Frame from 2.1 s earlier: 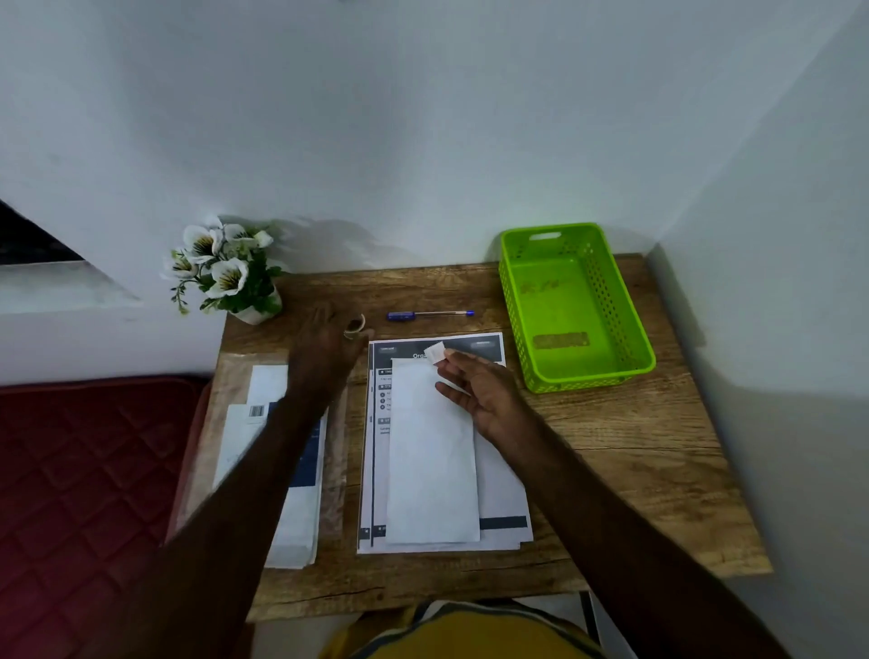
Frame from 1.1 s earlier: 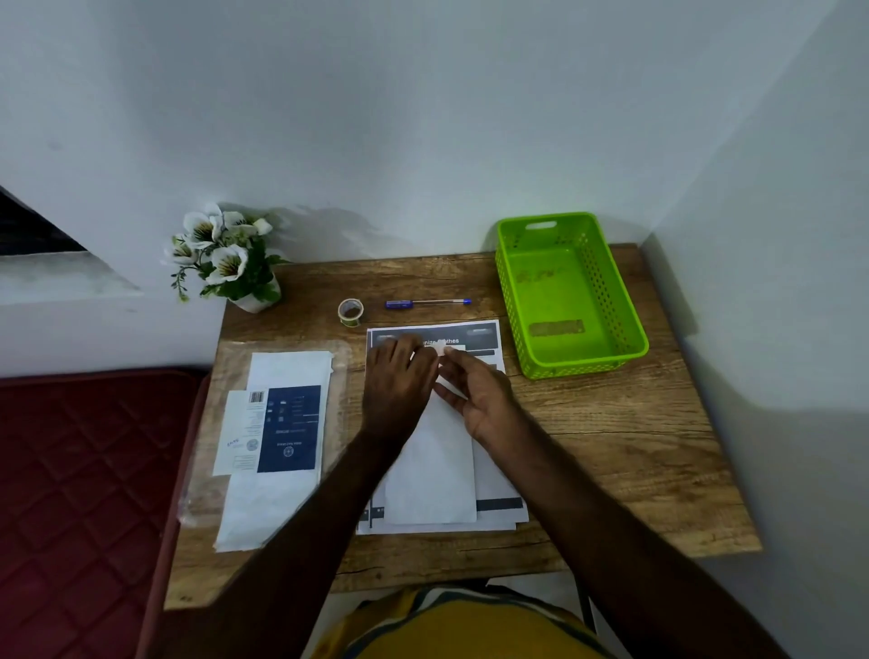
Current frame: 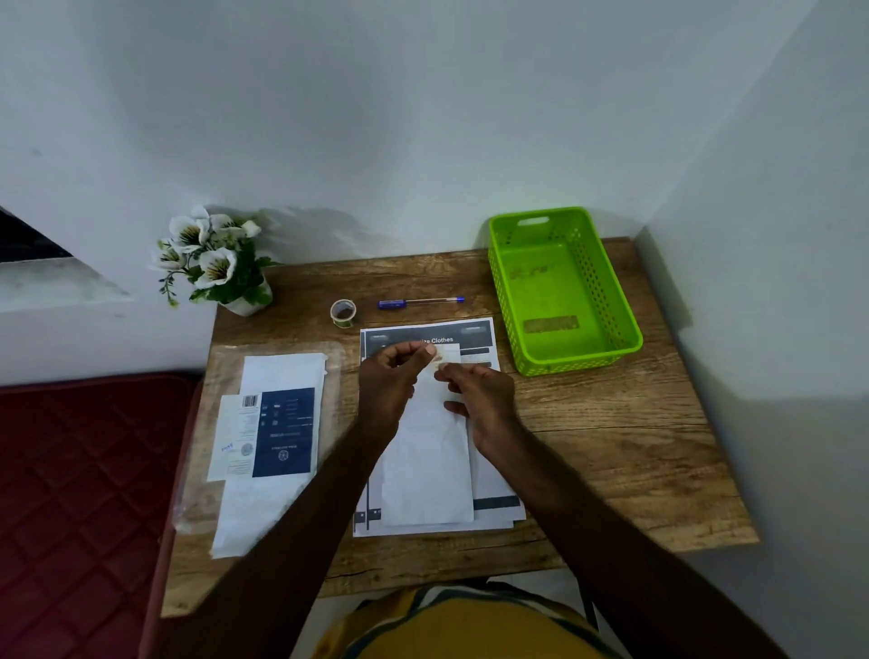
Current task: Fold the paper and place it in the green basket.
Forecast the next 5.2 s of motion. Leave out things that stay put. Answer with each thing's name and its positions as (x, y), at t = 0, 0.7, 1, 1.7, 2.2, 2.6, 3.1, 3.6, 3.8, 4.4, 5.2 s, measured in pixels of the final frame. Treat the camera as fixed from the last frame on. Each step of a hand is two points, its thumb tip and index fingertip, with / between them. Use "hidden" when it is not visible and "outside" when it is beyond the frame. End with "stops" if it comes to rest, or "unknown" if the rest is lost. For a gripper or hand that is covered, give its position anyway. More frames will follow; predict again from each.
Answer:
small postage stamp: (437, 359) (453, 349) stops
left hand: (428, 345)/(424, 345) (444, 342)/(443, 344) (443, 340)/(444, 341) (446, 343)/(442, 342) (445, 346)/(439, 345) (440, 344)/(438, 342) stops
right hand: (440, 367)/(444, 371) (454, 356)/(452, 369) (455, 359)/(452, 369) (456, 360)/(452, 375) (451, 361)/(454, 378) (461, 371)/(461, 351) (441, 386)/(456, 351) (447, 391)/(451, 358) (453, 387)/(456, 356) (458, 391)/(457, 358) (454, 381)/(457, 350)

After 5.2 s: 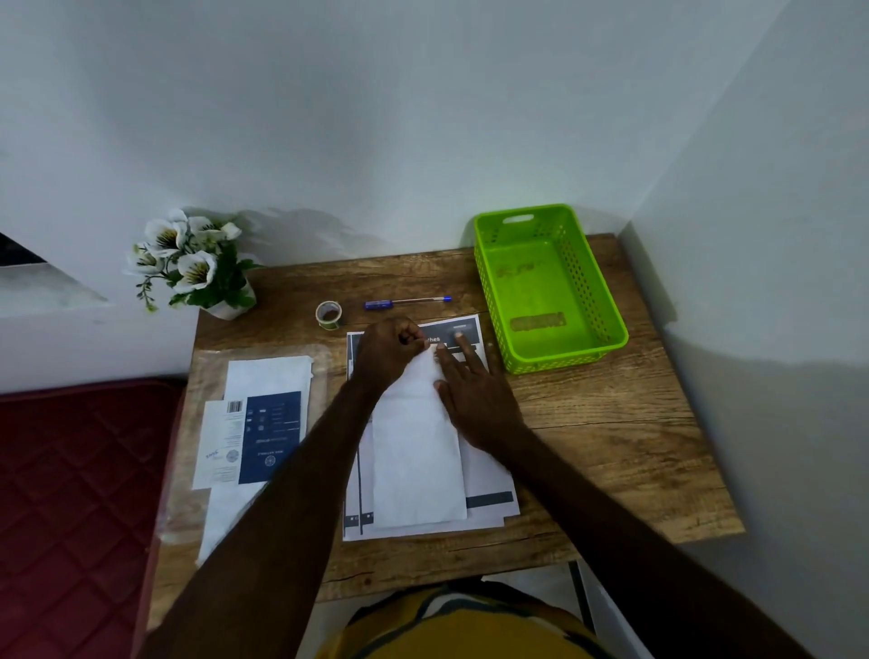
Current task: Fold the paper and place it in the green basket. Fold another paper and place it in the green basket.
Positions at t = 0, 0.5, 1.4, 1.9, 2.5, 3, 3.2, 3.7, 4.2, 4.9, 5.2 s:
small postage stamp: (438, 353) (438, 353) (439, 356) (441, 330) (439, 336) (535, 203) hidden hidden hidden hidden hidden
white envelope: (417, 433) (417, 433) (417, 433) (429, 414) (421, 420) (524, 308) (562, 242) (547, 290) (546, 300) stops
printed paper sheet: (477, 467) (477, 467) (477, 467) (477, 467) (477, 467) (477, 467) (477, 467) (477, 467) (477, 467) (410, 430) (409, 427)
left hand: (424, 345)/(421, 342) (424, 345)/(425, 343) (392, 347)/(385, 348) (385, 330)/(383, 329) (382, 338)/(385, 332) (366, 317)/(376, 322) (376, 332)/(384, 341) (382, 341)/(391, 350) (377, 360)/(366, 335) (394, 378)/(385, 326) (398, 380)/(386, 326)
right hand: (442, 381)/(444, 350) (430, 403)/(437, 366) (431, 408)/(438, 363) (450, 431)/(454, 421) (453, 449)/(447, 440) (559, 330)/(552, 330) (595, 287)/(603, 293) (516, 297)/(527, 308) (450, 387)/(447, 361) (426, 374)/(424, 327) (420, 373)/(425, 332)

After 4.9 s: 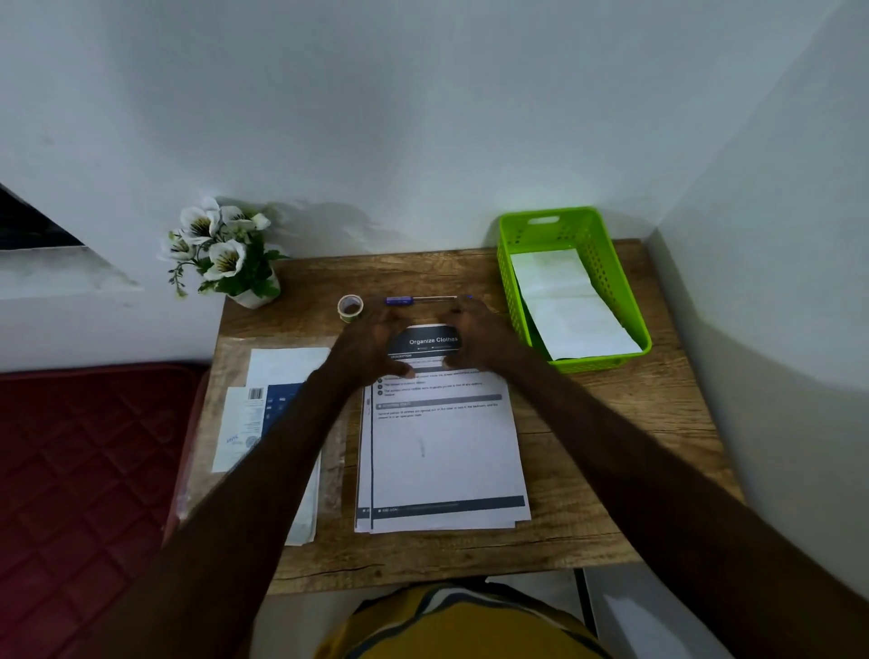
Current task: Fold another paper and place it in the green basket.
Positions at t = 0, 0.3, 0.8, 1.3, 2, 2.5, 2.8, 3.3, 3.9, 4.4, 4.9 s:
printed paper sheet: (439, 423) (439, 422) (439, 422) (437, 426) (431, 436) (435, 433) (438, 433) (436, 433) (436, 434) (433, 449) (433, 439)
left hand: (412, 373)/(406, 321) (417, 375)/(406, 321) (415, 376)/(403, 320) (409, 367)/(406, 335) (417, 406)/(410, 363) (416, 405)/(407, 364) (424, 402)/(405, 353) (425, 406)/(419, 362) (425, 404)/(416, 362) (412, 425)/(421, 405) (423, 450)/(414, 406)
right hand: (445, 371)/(444, 324) (438, 369)/(445, 330) (441, 371)/(446, 323) (449, 354)/(450, 334) (430, 406)/(451, 370) (454, 405)/(469, 367) (461, 397)/(461, 355) (447, 405)/(441, 359) (452, 401)/(443, 367) (457, 419)/(454, 405) (447, 450)/(449, 408)

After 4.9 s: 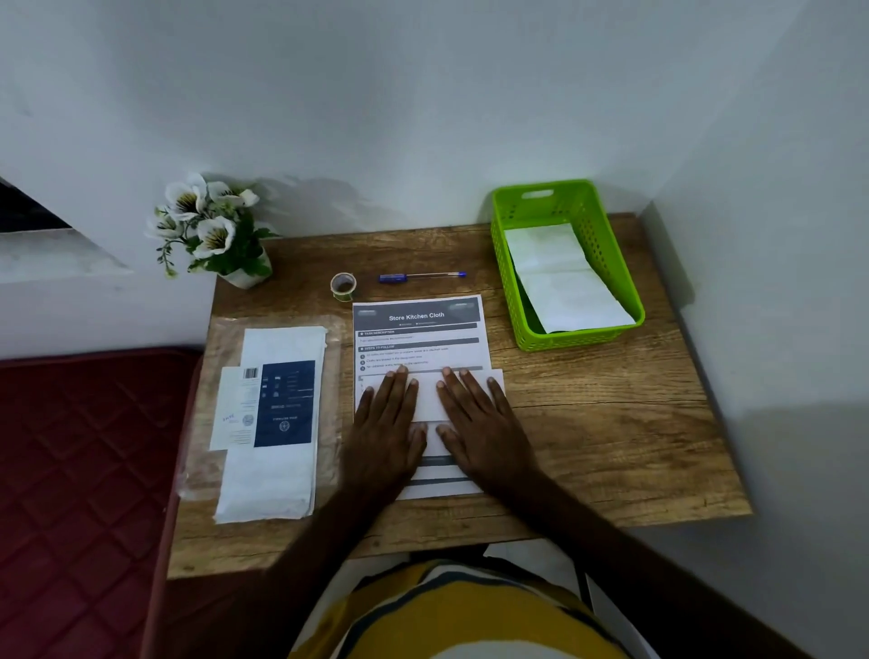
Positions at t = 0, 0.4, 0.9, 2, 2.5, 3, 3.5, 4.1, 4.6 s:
left hand: (419, 425)/(410, 383) (419, 423)/(409, 383) (418, 417)/(407, 379) (426, 417)/(419, 377) (401, 419)/(418, 391) (423, 434)/(418, 391) (419, 431)/(403, 385) (419, 421)/(390, 373) (271, 390)/(269, 357)
right hand: (443, 424)/(445, 384) (427, 423)/(425, 385) (463, 412)/(470, 372) (454, 415)/(444, 375) (461, 419)/(450, 387) (446, 431)/(455, 394) (437, 439)/(440, 396) (472, 422)/(480, 377) (347, 503)/(344, 474)

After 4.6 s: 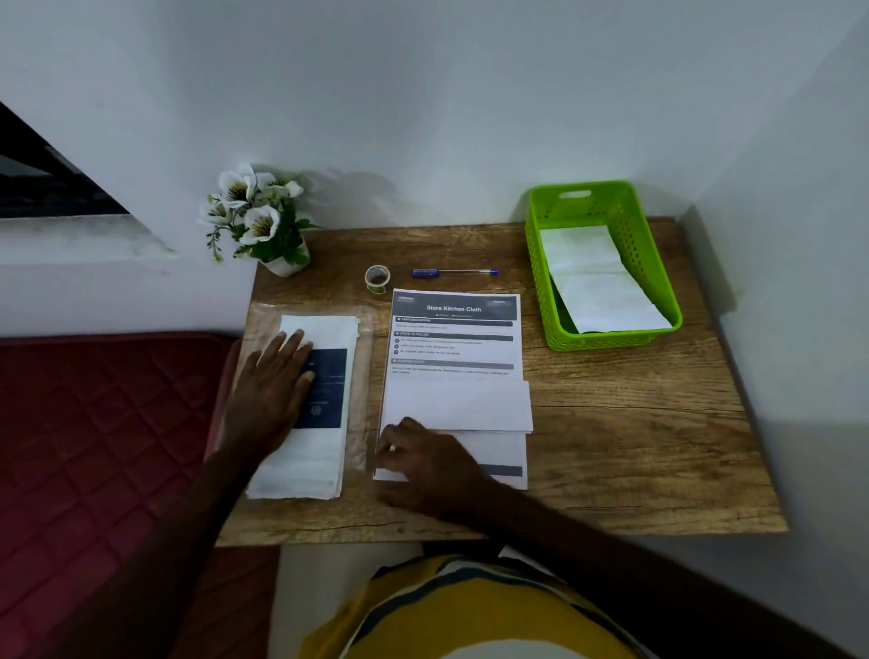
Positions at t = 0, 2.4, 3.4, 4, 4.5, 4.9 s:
white envelope: hidden (263, 279) (356, 372) (365, 370) (348, 359) (348, 359)
left hand: (305, 375)/(304, 343) (297, 347)/(308, 396) (318, 317)/(309, 319) (345, 327)/(336, 306) (416, 427)/(398, 385) (415, 429)/(402, 385)
right hand: (374, 487)/(372, 460) (366, 229)/(365, 225) (440, 388)/(442, 385) (450, 397)/(448, 392) (458, 393)/(450, 379) (506, 398)/(525, 376)

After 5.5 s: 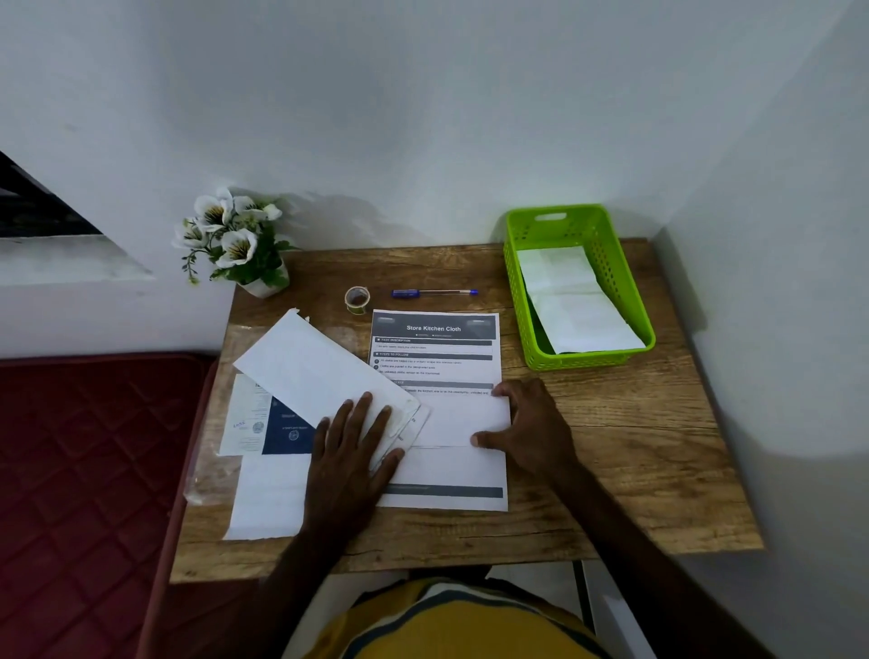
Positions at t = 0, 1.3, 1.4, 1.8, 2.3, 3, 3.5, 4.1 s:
printed paper sheet: (452, 421) (470, 449) (470, 450) (471, 451) (473, 450) (456, 436) (445, 432) (430, 423)
left hand: (396, 452)/(383, 408) (392, 448)/(379, 409) (393, 449)/(381, 409) (390, 440)/(377, 411) (382, 436)/(372, 431) (384, 433)/(375, 430) (395, 432)/(386, 430) (407, 432)/(398, 428)
right hand: (471, 442)/(494, 395) (526, 431)/(522, 440) (527, 431)/(523, 439) (528, 430)/(523, 439) (527, 428)/(521, 434) (515, 427)/(506, 438) (478, 426)/(475, 434) (445, 419)/(441, 430)

